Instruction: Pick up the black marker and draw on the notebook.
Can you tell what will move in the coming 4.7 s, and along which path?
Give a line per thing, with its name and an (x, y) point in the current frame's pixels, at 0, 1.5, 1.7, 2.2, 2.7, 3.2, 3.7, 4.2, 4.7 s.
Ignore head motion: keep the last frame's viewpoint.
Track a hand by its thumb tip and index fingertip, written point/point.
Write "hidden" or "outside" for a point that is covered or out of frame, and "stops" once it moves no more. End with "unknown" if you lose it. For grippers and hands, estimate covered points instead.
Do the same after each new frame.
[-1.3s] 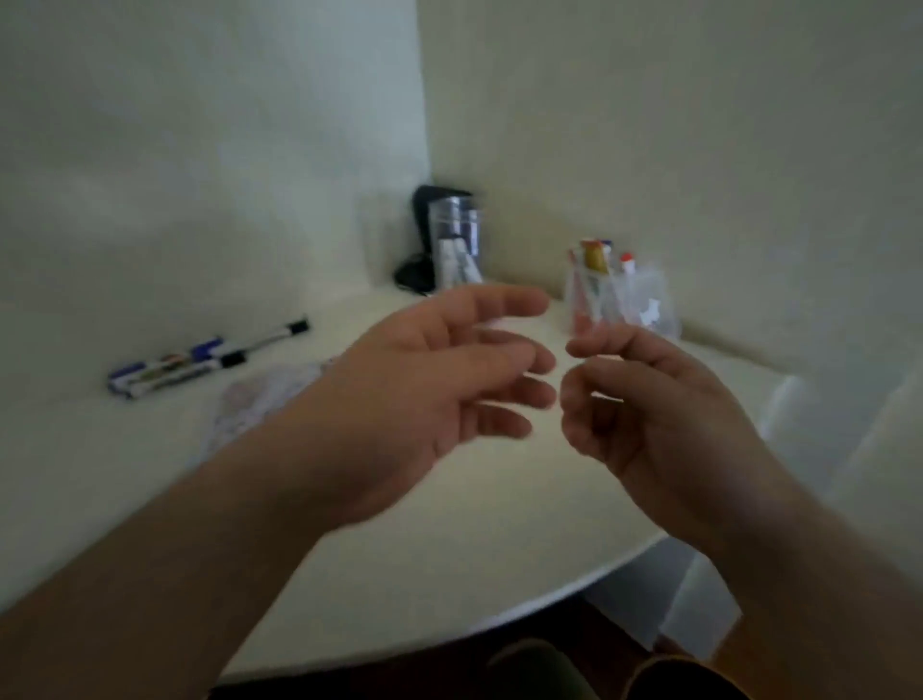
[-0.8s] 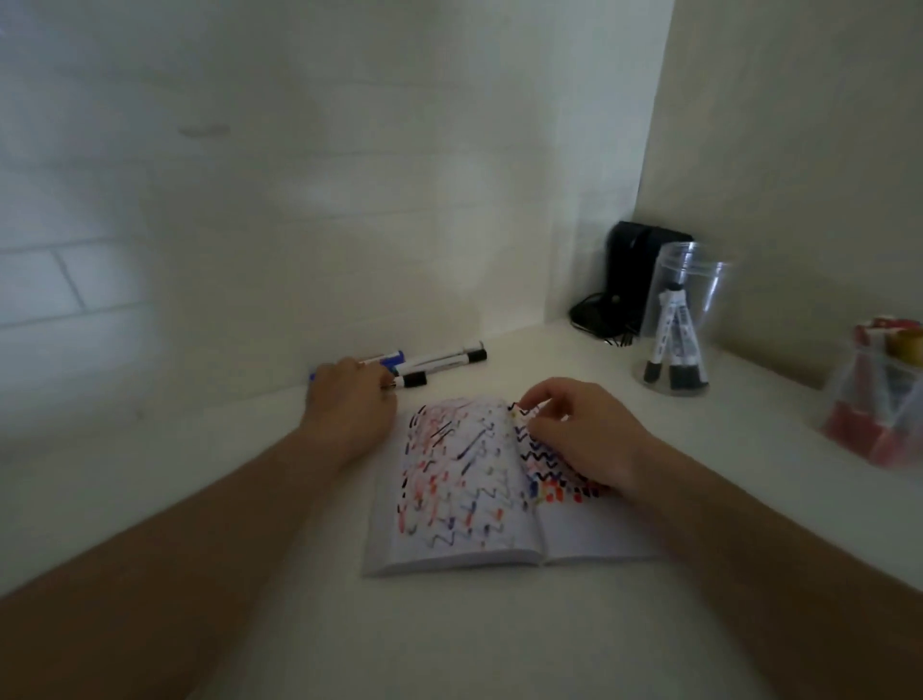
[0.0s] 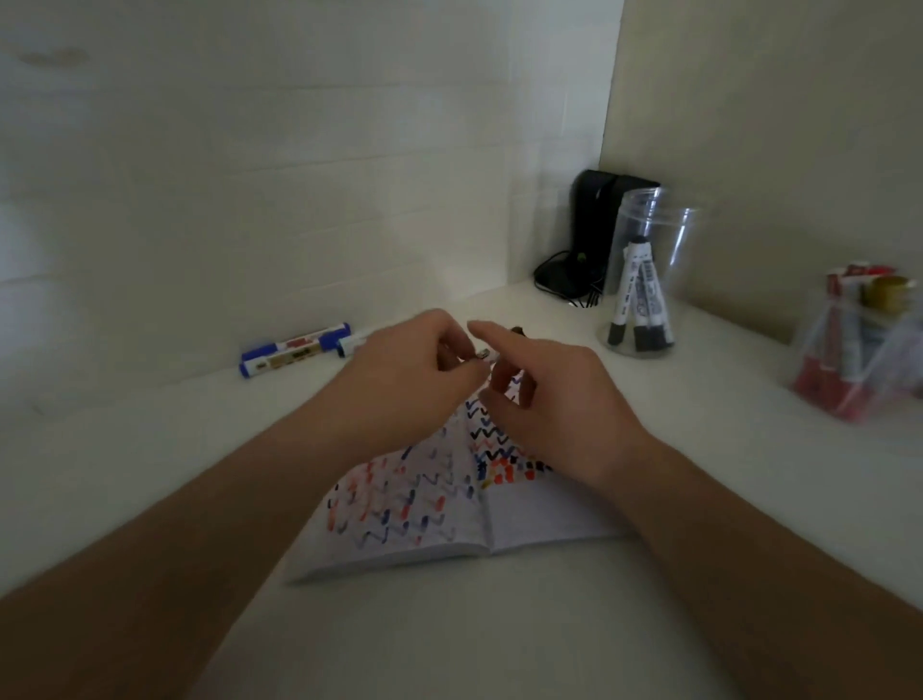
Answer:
black whiteboard marker with barcode label: (479, 354) (626, 416) (622, 416) (622, 417) (624, 414) (618, 387) (574, 396) (583, 391) (770, 133)
left hand: (492, 354)/(476, 355) (525, 465)/(540, 464) (525, 465)/(537, 465) (523, 464)/(535, 465) (523, 464)/(537, 466) (515, 421)/(503, 399) (522, 420)/(518, 403) (555, 411)/(547, 417) (698, 226)/(689, 196)
right hand: (487, 388)/(466, 326) (560, 442)/(589, 446) (556, 445)/(588, 445) (558, 451)/(587, 451) (560, 447)/(589, 448) (635, 378)/(580, 385) (581, 387)/(579, 395) (590, 368)/(579, 401) (809, 72)/(820, 82)

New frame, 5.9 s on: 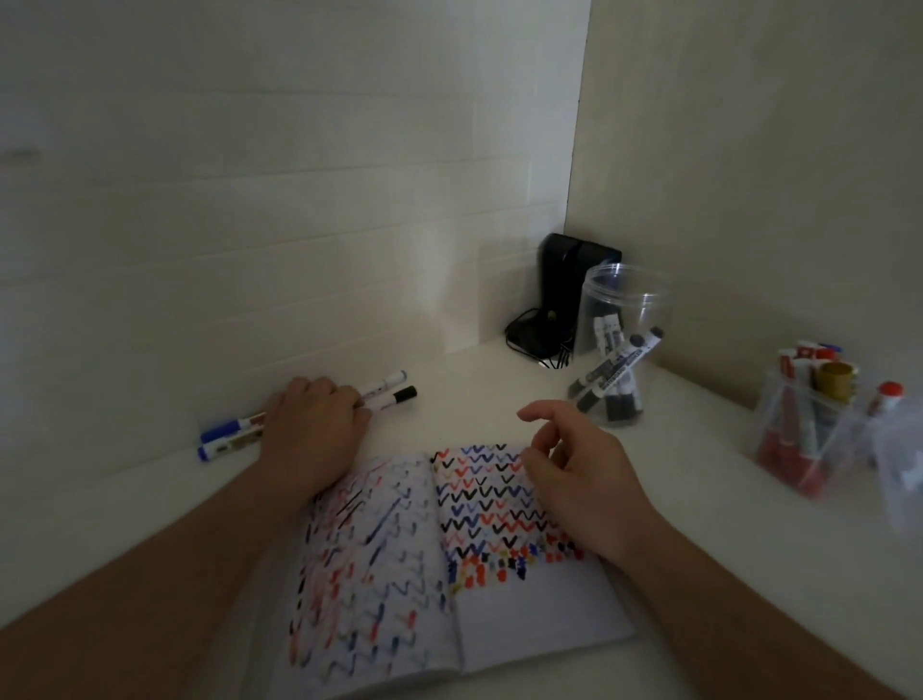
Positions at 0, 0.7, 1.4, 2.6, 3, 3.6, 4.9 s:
black marker with large WHITEBOARD lettering: (361, 410) (549, 470) (554, 479) (607, 505) (606, 504) (611, 496) (592, 477)
left hand: (367, 405)/(352, 413) (513, 506)/(505, 460) (520, 509)/(509, 499) (525, 617)/(537, 542) (523, 615)/(534, 541) (515, 605)/(523, 508) (491, 520)/(501, 489)
right hand: (527, 448)/(517, 420) (528, 456)/(529, 465) (515, 466)/(553, 485) (540, 538)/(569, 543) (542, 544)/(570, 549) (544, 538)/(575, 544) (568, 484)/(568, 491)

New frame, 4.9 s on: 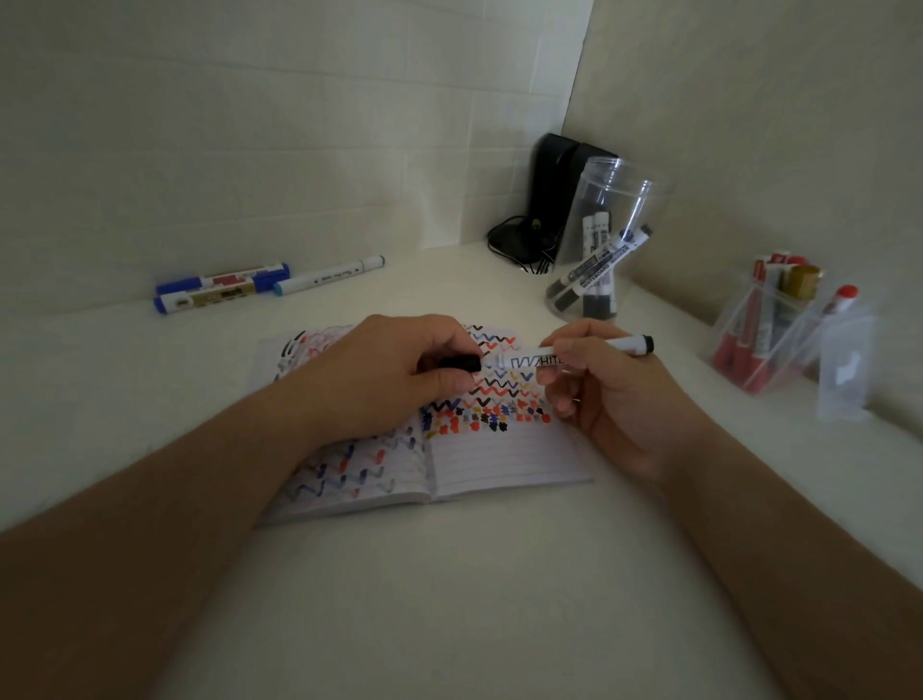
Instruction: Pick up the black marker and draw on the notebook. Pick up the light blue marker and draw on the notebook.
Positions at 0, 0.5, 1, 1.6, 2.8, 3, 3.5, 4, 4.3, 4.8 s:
black marker with large WHITEBOARD lettering: (570, 354) (538, 348) (547, 339) (694, 165) (609, 267) stops
white marker with light blue ends: (329, 276) (329, 276) (329, 276) (329, 276) (351, 264) (446, 277) (536, 325) (546, 336) (546, 338) (596, 324)
left hand: (473, 376)/(484, 352) (475, 356)/(493, 333) (496, 325)/(502, 312) (587, 234)/(602, 173) (334, 267)/(321, 281) (440, 270)/(437, 271) (503, 358)/(502, 325) (507, 358)/(494, 370) (504, 356)/(508, 363) (494, 442)/(487, 385)
right hand: (550, 350)/(550, 354) (595, 301)/(525, 344) (580, 328)/(544, 334) (741, 119)/(712, 146) (495, 344)/(482, 335) (499, 335)/(499, 271) (510, 325)/(518, 325) (500, 336)/(523, 348) (505, 333)/(537, 351) (567, 325)/(558, 326)

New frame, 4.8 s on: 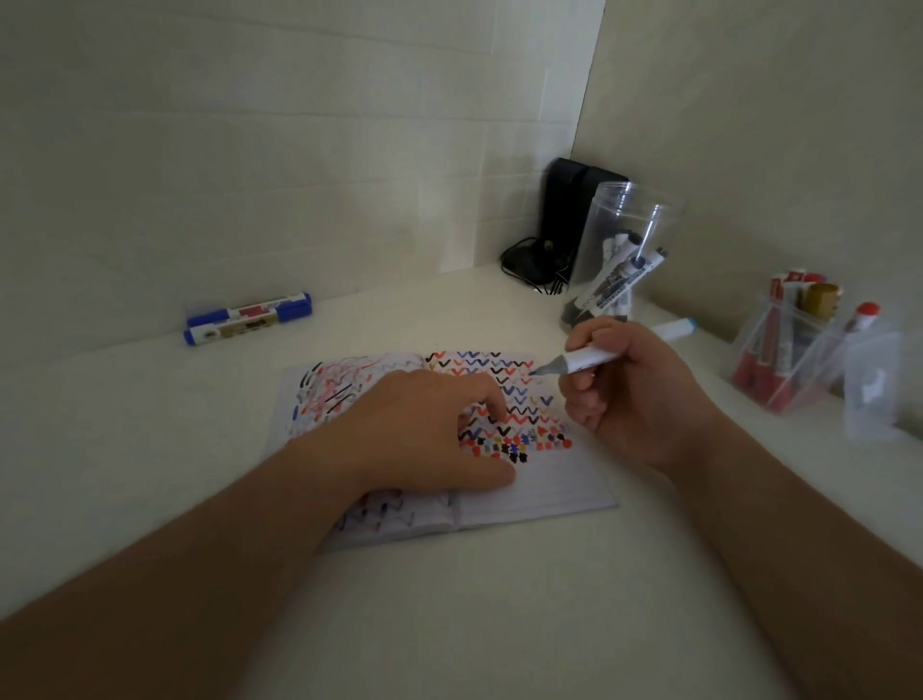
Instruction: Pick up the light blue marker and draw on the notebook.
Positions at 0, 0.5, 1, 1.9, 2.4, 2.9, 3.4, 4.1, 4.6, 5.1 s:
white marker with light blue ends: (613, 349) (625, 386) (608, 393) (612, 391) (614, 371) (569, 373) (588, 368) outside outside outside
left hand: (515, 469)/(506, 411) (527, 486)/(512, 424) (529, 487)/(520, 421) (523, 478)/(514, 400) (520, 397)/(508, 377) (508, 387)/(501, 374) (518, 374)/(520, 367) outside outside outside
right hand: (585, 351)/(575, 352) (553, 407)/(586, 416) (539, 418)/(579, 427) (538, 413)/(583, 422) (615, 367)/(577, 364) (576, 350)/(552, 385) (585, 342)/(572, 381) outside outside outside

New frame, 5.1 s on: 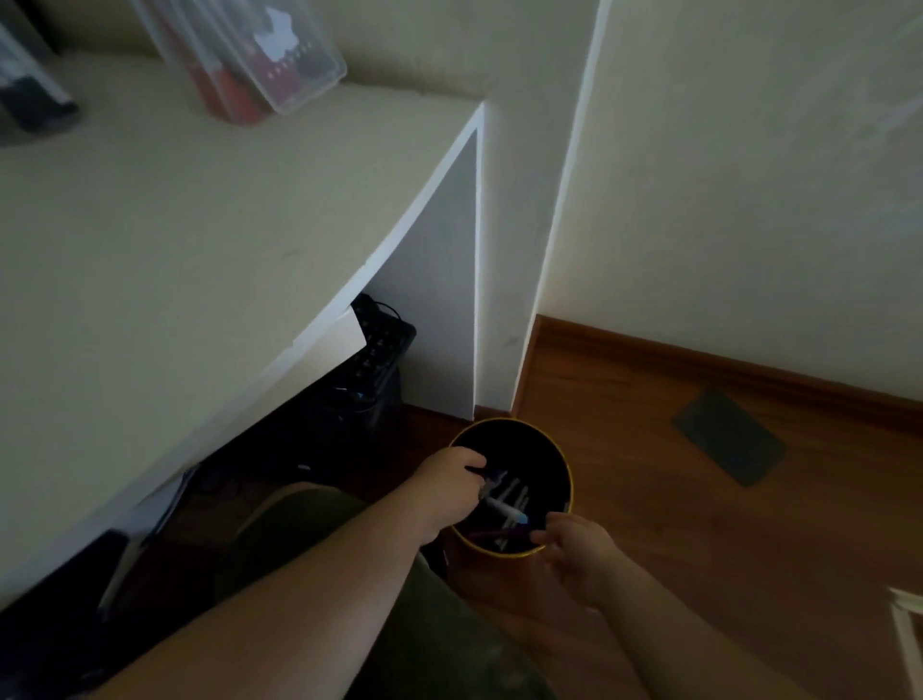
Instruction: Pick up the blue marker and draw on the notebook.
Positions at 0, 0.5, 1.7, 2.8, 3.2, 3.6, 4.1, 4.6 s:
white marker with light blue ends: (503, 508) (339, 617) hidden hidden hidden hidden hidden hidden
left hand: (477, 482)/(484, 460) (331, 276)/(330, 188) outside outside outside outside outside outside
right hand: (547, 540)/(545, 527) (389, 222)/(362, 203) outside outside outside outside outside outside

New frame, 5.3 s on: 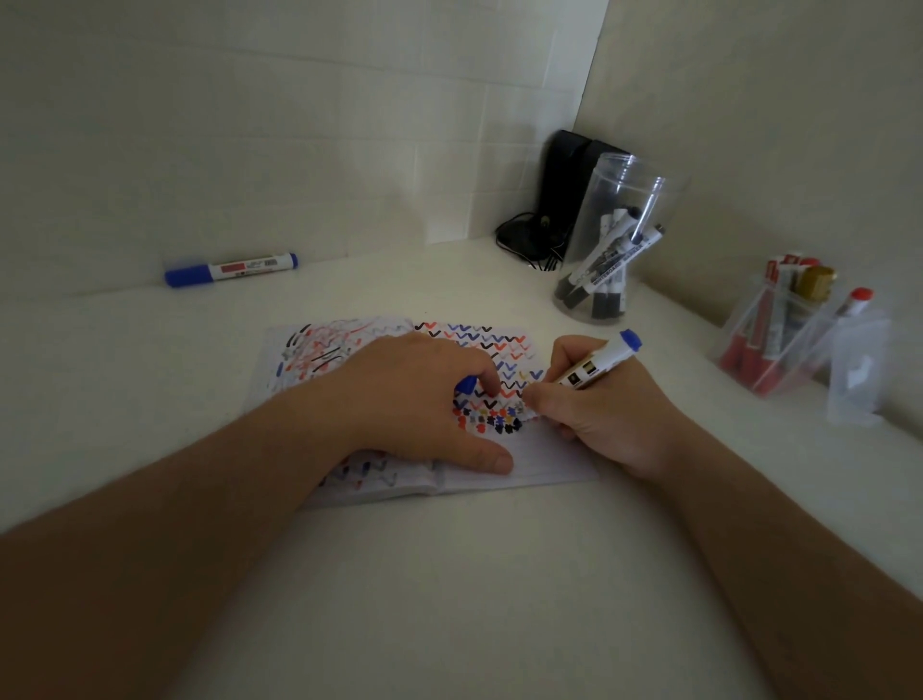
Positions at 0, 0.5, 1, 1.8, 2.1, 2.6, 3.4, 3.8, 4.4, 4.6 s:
blue marker with gold label: (586, 374) (607, 352) (590, 341) (546, 334) (574, 335) outside (840, 312) stops
blue marker with red label: (232, 270) (232, 270) (232, 270) (232, 270) (232, 270) (232, 270) (232, 270) (238, 263) (498, 295) (545, 317)
left hand: (518, 464)/(504, 388) (487, 407)/(476, 368) (494, 370)/(492, 345) (497, 330)/(497, 328) (547, 356)/(535, 363) (877, 331)/(922, 331) (598, 338)/(614, 334) (242, 291)/(242, 259) (487, 305)/(517, 281) (520, 339)/(548, 308)
right hand: (524, 396)/(563, 398) (533, 371)/(571, 376) (613, 336)/(564, 336) (568, 325)/(556, 340) (590, 311)/(589, 335) outside (667, 274)/(660, 256) (451, 346)/(451, 324) (478, 291)/(464, 299) (529, 281)/(475, 298)

